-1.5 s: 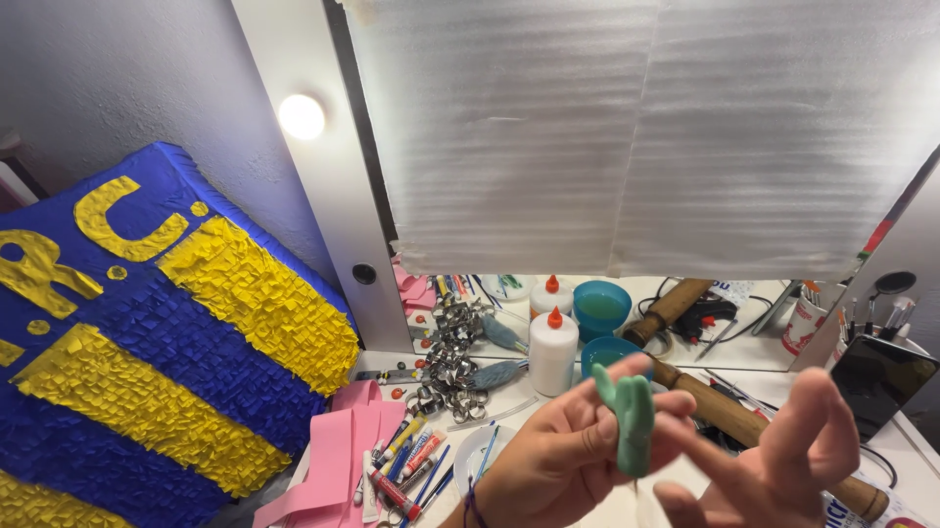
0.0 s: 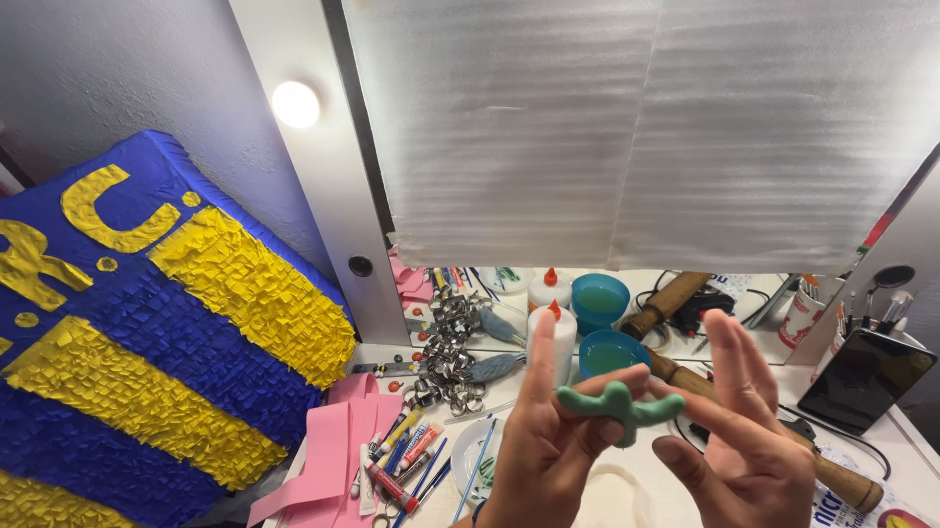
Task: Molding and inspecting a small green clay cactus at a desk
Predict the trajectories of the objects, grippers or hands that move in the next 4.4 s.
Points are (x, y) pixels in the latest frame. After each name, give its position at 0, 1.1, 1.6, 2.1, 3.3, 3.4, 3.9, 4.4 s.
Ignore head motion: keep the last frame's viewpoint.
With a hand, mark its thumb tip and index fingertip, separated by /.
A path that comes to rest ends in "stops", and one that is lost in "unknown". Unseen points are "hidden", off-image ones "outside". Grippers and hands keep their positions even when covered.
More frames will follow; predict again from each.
green clay cactus: (620, 411) (625, 402) (628, 407) (621, 405) (624, 390) (627, 390) (625, 401) (627, 398)
left hand: (621, 417)/(541, 317) (609, 404)/(654, 401) (627, 421)/(646, 385) (630, 424)/(628, 390) (609, 405)/(629, 362) (591, 395)/(632, 362) (621, 421)/(613, 345) (632, 429)/(619, 372)
right hand: (659, 437)/(666, 385) (686, 480)/(659, 390) (692, 431)/(703, 382) (657, 459)/(659, 374) (608, 424)/(650, 374) (614, 420)/(654, 375) (647, 438)/(651, 406) (629, 431)/(641, 400)

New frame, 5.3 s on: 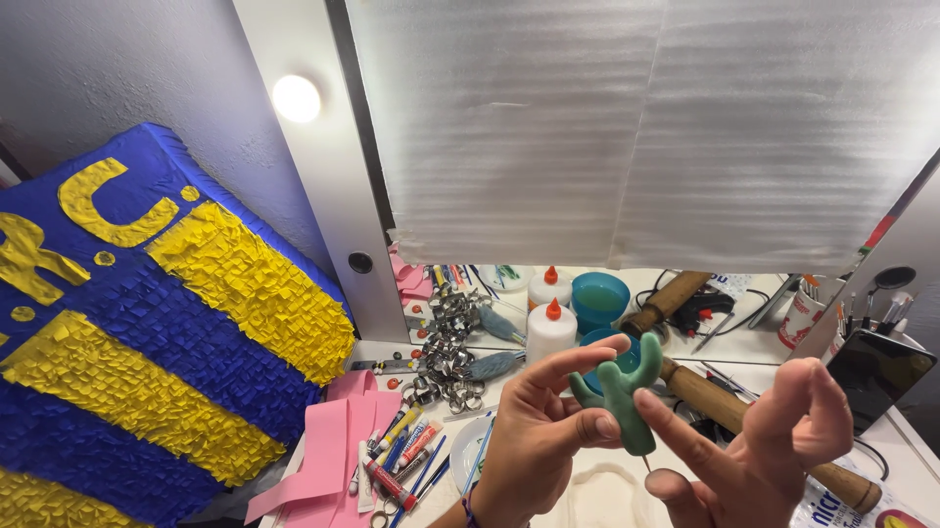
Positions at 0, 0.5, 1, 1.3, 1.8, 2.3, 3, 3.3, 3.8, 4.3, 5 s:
green clay cactus: (623, 399) (624, 404) (629, 407) (635, 388) (591, 352) (591, 357) (596, 366) (593, 368) (618, 385) (626, 394) (628, 399)
left hand: (618, 422)/(610, 359) (628, 433)/(613, 354) (628, 436)/(550, 320) (631, 415)/(636, 376) (591, 372)/(592, 335) (594, 379)/(592, 336) (599, 390)/(605, 342) (599, 390)/(601, 344) (627, 414)/(616, 357) (634, 419)/(630, 372) (634, 424)/(636, 382)
right hand: (667, 481)/(655, 389) (721, 483)/(669, 417) (613, 439)/(640, 417) (627, 415)/(651, 394) (620, 397)/(624, 354) (607, 389)/(610, 369) (615, 377)/(611, 348) (620, 372)/(623, 357) (644, 425)/(665, 381) (653, 419)/(659, 389) (660, 432)/(660, 394)

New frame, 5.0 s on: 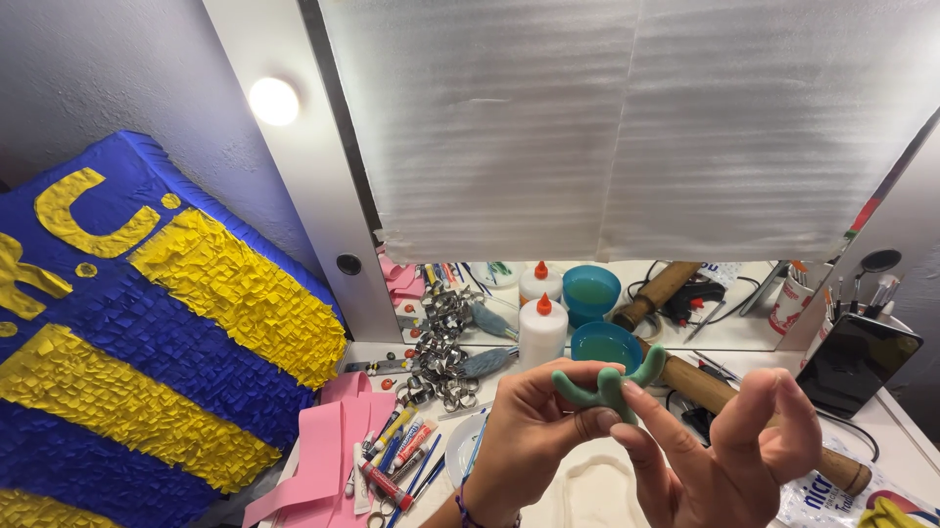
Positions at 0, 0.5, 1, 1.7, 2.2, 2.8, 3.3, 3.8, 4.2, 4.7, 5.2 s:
green clay cactus: (611, 393) (612, 393) (629, 417) (636, 429) (616, 408) (617, 408) (622, 403) (615, 396) (641, 415) (647, 401) (641, 405)
left hand: (617, 418)/(619, 375) (611, 419)/(612, 359) (624, 435)/(634, 397) (608, 436)/(650, 392) (599, 422)/(621, 376) (604, 428)/(618, 385) (630, 427)/(610, 390) (599, 410)/(603, 340) (614, 417)/(603, 330) (645, 449)/(639, 378) (628, 417)/(648, 380)
right hand: (642, 425)/(642, 388) (657, 410)/(674, 359) (660, 424)/(658, 397) (688, 454)/(702, 383) (680, 504)/(718, 410) (657, 448)/(661, 394) (634, 428)/(649, 393) (700, 462)/(662, 395) (667, 414)/(670, 400) (662, 409)/(669, 397) (655, 431)/(681, 386)

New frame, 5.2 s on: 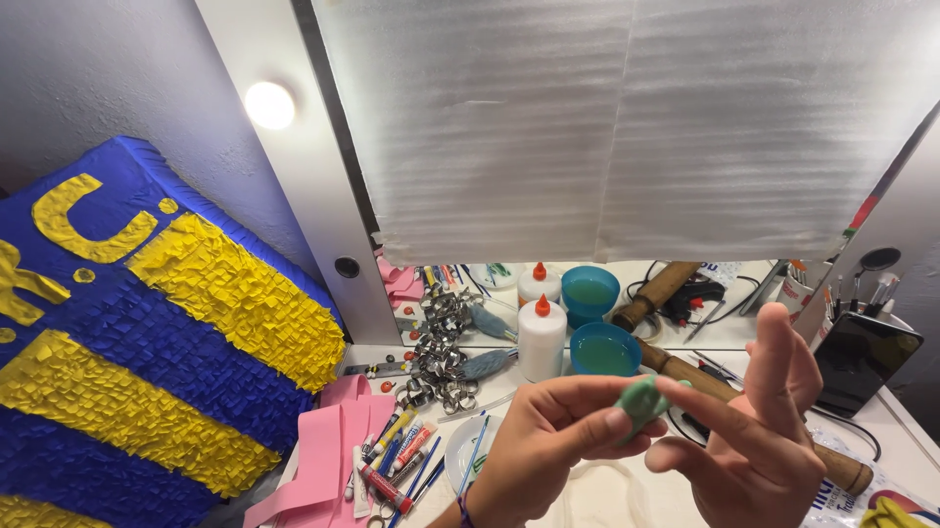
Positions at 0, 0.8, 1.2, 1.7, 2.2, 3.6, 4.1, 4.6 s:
green clay cactus: (639, 406) (628, 407) (629, 418) (635, 418) (630, 417) (627, 398) (627, 397) (618, 395)
left hand: (626, 419)/(646, 381) (609, 410)/(629, 401) (610, 419)/(632, 404) (614, 413)/(634, 406) (609, 396)/(644, 411) (598, 385)/(632, 405) (600, 393)/(632, 378) (590, 389)/(633, 373)
right hand: (653, 433)/(679, 387) (777, 370)/(753, 367) (857, 413)/(819, 373) (656, 455)/(666, 455) (700, 431)/(647, 379) (601, 486)/(611, 399) (779, 433)/(759, 402) (643, 498)/(642, 368)

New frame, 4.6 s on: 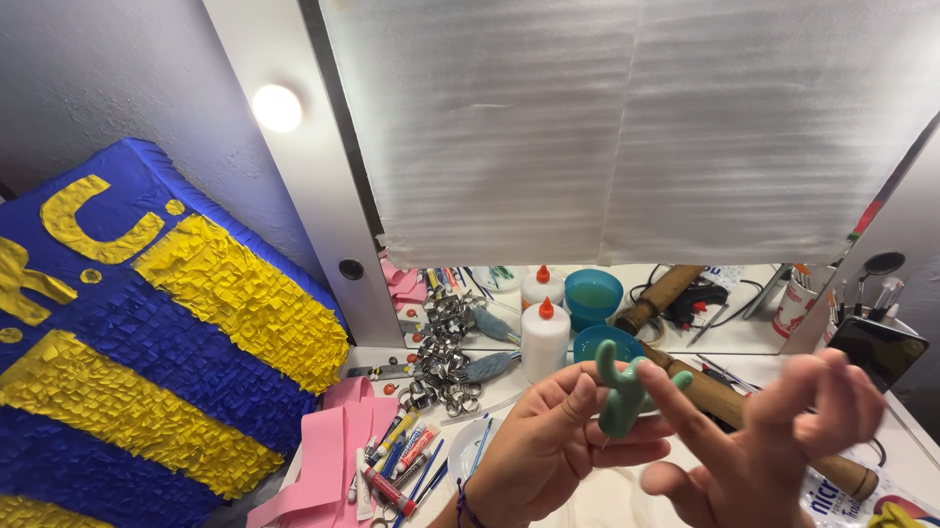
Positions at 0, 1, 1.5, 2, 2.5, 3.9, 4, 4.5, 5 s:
green clay cactus: (624, 393) (615, 389) (645, 495) outside outside outside outside outside outside
left hand: (597, 387)/(638, 372) (587, 392)/(632, 362) (618, 520)/(644, 463) outside outside outside outside outside outside
right hand: (649, 494)/(648, 366) (745, 423)/(790, 423) outside/(767, 499) outside outside outside outside outside outside

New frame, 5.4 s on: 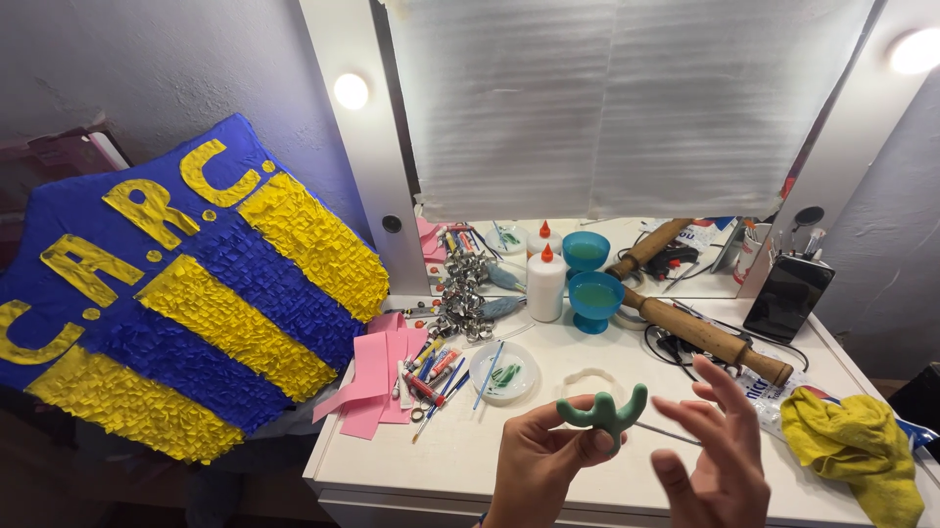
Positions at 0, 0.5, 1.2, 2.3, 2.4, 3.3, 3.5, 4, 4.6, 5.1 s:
green clay cactus: (605, 418) (606, 415) (601, 419) (599, 421) (604, 425) (596, 412) (593, 409) (597, 414) (616, 435) (618, 443)
left hand: (611, 435)/(604, 397) (611, 432)/(606, 399) (610, 435)/(600, 409) (606, 434)/(599, 407) (610, 436)/(603, 408) (588, 418)/(602, 396) (586, 413)/(603, 391) (587, 416)/(602, 386) (611, 430)/(641, 423) (610, 438)/(648, 427)
right hand: (662, 454)/(664, 402) (607, 479)/(625, 406) (628, 484)/(636, 418) (684, 473)/(678, 437) (671, 490)/(683, 449) (637, 513)/(631, 426) (633, 524)/(616, 432) outside/(623, 445) (623, 472)/(631, 420) (634, 478)/(628, 426)

